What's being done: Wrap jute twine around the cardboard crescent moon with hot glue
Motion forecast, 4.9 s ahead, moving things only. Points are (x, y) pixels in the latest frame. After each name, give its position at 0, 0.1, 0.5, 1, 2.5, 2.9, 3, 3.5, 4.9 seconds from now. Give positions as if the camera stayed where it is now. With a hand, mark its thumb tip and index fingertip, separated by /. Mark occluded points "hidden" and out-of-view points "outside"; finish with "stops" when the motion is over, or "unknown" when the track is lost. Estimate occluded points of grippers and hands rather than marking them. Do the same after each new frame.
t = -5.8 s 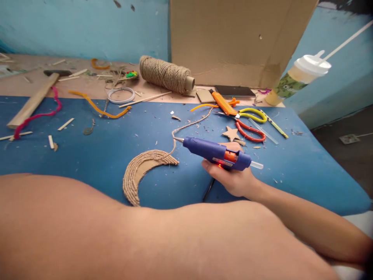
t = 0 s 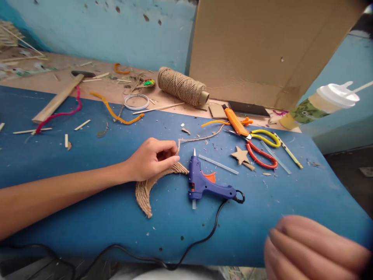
blue hot glue gun: (201, 182) (201, 182) (213, 180) (309, 157) outside outside (345, 178) (279, 166) (243, 160)
twine-covered cardboard crescent moon: (150, 179) (150, 178) (157, 179) (165, 204) (165, 204) (165, 204) (165, 204) (165, 204) (166, 185)
clear glue stick: (219, 164) (219, 164) (219, 164) (226, 169) (182, 155) hidden hidden hidden hidden
left hand: (179, 157)/(170, 162) (179, 156)/(171, 161) (176, 150)/(167, 156) (211, 162)/(210, 160) unknown
right hand: (235, 239)/(240, 242) (224, 213)/(218, 205) (223, 188)/(215, 179) (267, 160)/(267, 172) (336, 189)/(323, 184) (306, 187)/(299, 188) (283, 184)/(280, 183) (244, 172)/(244, 175) (229, 169)/(239, 178)

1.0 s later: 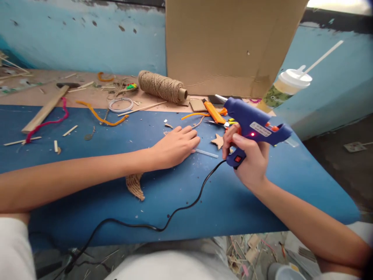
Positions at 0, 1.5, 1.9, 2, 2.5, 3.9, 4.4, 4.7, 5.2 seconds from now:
blue hot glue gun: (252, 126) (301, 131) (286, 134) (267, 134) (234, 138) (214, 141) (209, 154) (205, 158) (204, 159)
twine-covered cardboard crescent moon: (135, 183) (135, 183) (135, 183) (135, 183) (135, 183) (142, 165) (144, 159) (148, 162) (148, 163)
clear glue stick: (201, 152) (140, 130) hidden hidden hidden hidden hidden hidden hidden
right hand: (226, 135)/(229, 146) (262, 142)/(256, 142) (246, 147)/(242, 149) (233, 149)/(231, 149) (211, 149)/(212, 151) (204, 152)/(214, 158) (201, 169)/(212, 170) (201, 172)/(213, 171) (202, 174)/(217, 171)

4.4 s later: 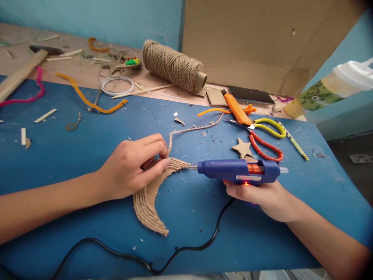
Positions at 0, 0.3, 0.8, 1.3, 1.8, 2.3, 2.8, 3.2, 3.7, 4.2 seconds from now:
blue hot glue gun: (238, 171) (231, 174) stops
twine-covered cardboard crescent moon: (152, 187) (158, 190) (157, 190) (157, 190) (156, 191) (156, 191) (156, 191) (155, 192) (155, 192) (150, 191)
left hand: (165, 158)/(162, 164) (171, 168)/(173, 174) (172, 168)/(171, 171) (172, 168)/(171, 171) (173, 167)/(171, 170) (173, 168)/(171, 171) (173, 167)/(171, 171) (173, 167)/(171, 170) (173, 167)/(171, 171) (167, 159)/(165, 166)
right hand: (223, 189)/(237, 191) (222, 193)/(239, 192) (224, 194)/(245, 193) (223, 195)/(241, 192) (222, 196)/(242, 193) (222, 196)/(240, 192) (222, 195)/(241, 193) (222, 198)/(241, 192) (222, 198)/(243, 194) (220, 196)/(233, 194)

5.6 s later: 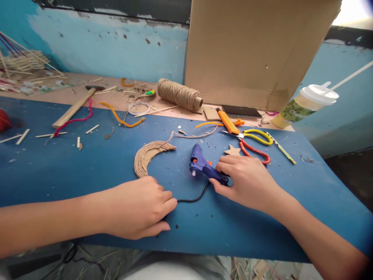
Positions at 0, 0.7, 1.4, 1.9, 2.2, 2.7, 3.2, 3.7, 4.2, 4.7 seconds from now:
blue hot glue gun: (203, 166) (217, 161) (214, 161) (209, 164) (207, 165) (207, 165) (206, 166) (208, 166) (208, 165) (210, 161)
left hand: (162, 224)/(157, 217) (81, 249)/(79, 259) (170, 144)/(169, 135) (184, 144)/(183, 134) (185, 139)/(189, 132) (190, 141)/(192, 137) (186, 138)/(184, 142) (152, 106)/(150, 109) (120, 67)/(95, 24) (120, 131)/(109, 128)
right hand: (214, 177)/(222, 179) (231, 174)/(250, 186) (214, 191)/(201, 189) (212, 208)/(204, 203) (212, 207)/(206, 207) (211, 201)/(208, 207) (211, 200)/(209, 206) (215, 199)/(210, 202) (214, 198)/(209, 198) (215, 185)/(200, 182)

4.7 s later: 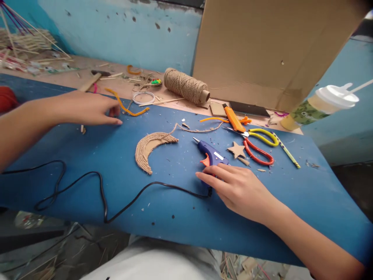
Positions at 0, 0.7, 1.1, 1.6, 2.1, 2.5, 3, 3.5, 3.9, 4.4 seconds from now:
yellow-orange pipe cleaner: (125, 110) (143, 106) (169, 141) (187, 168) (191, 163) (193, 152) (147, 90) (153, 101) stops
orange pipe cleaner with flower end: (223, 120) (223, 120) (223, 120) (223, 120) (223, 120) (223, 120) (240, 120) (267, 127) (262, 125) (273, 72)
left hand: (124, 119)/(114, 115) (149, 106)/(140, 111) (219, 185)/(201, 191) unknown
right hand: (215, 180)/(200, 176) (223, 176)/(207, 170) (214, 189)/(210, 180) (218, 188)/(212, 189) (232, 170)/(225, 178) (246, 149)/(236, 150) (259, 118)/(258, 120) (295, 105)/(285, 104) (278, 124)/(274, 128) (263, 117)/(262, 118)

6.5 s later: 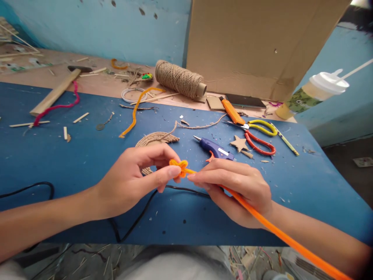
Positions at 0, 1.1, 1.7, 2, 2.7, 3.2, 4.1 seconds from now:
orange pipe cleaner with flower end: (224, 189) (211, 199) (202, 195) (208, 207) (201, 203) (201, 202) (193, 202)
left hand: (186, 171)/(179, 174) (196, 182)/(191, 186) (188, 186)/(195, 192) (190, 191)/(201, 201) (194, 189)/(183, 196) (199, 194)/(186, 200) (203, 189)/(196, 212)
right hand: (206, 182)/(189, 184) (188, 189)/(199, 199) (198, 196)/(203, 206) (200, 219)/(197, 216) (189, 205)/(202, 214) (187, 196)/(201, 205) (189, 198)/(209, 207)

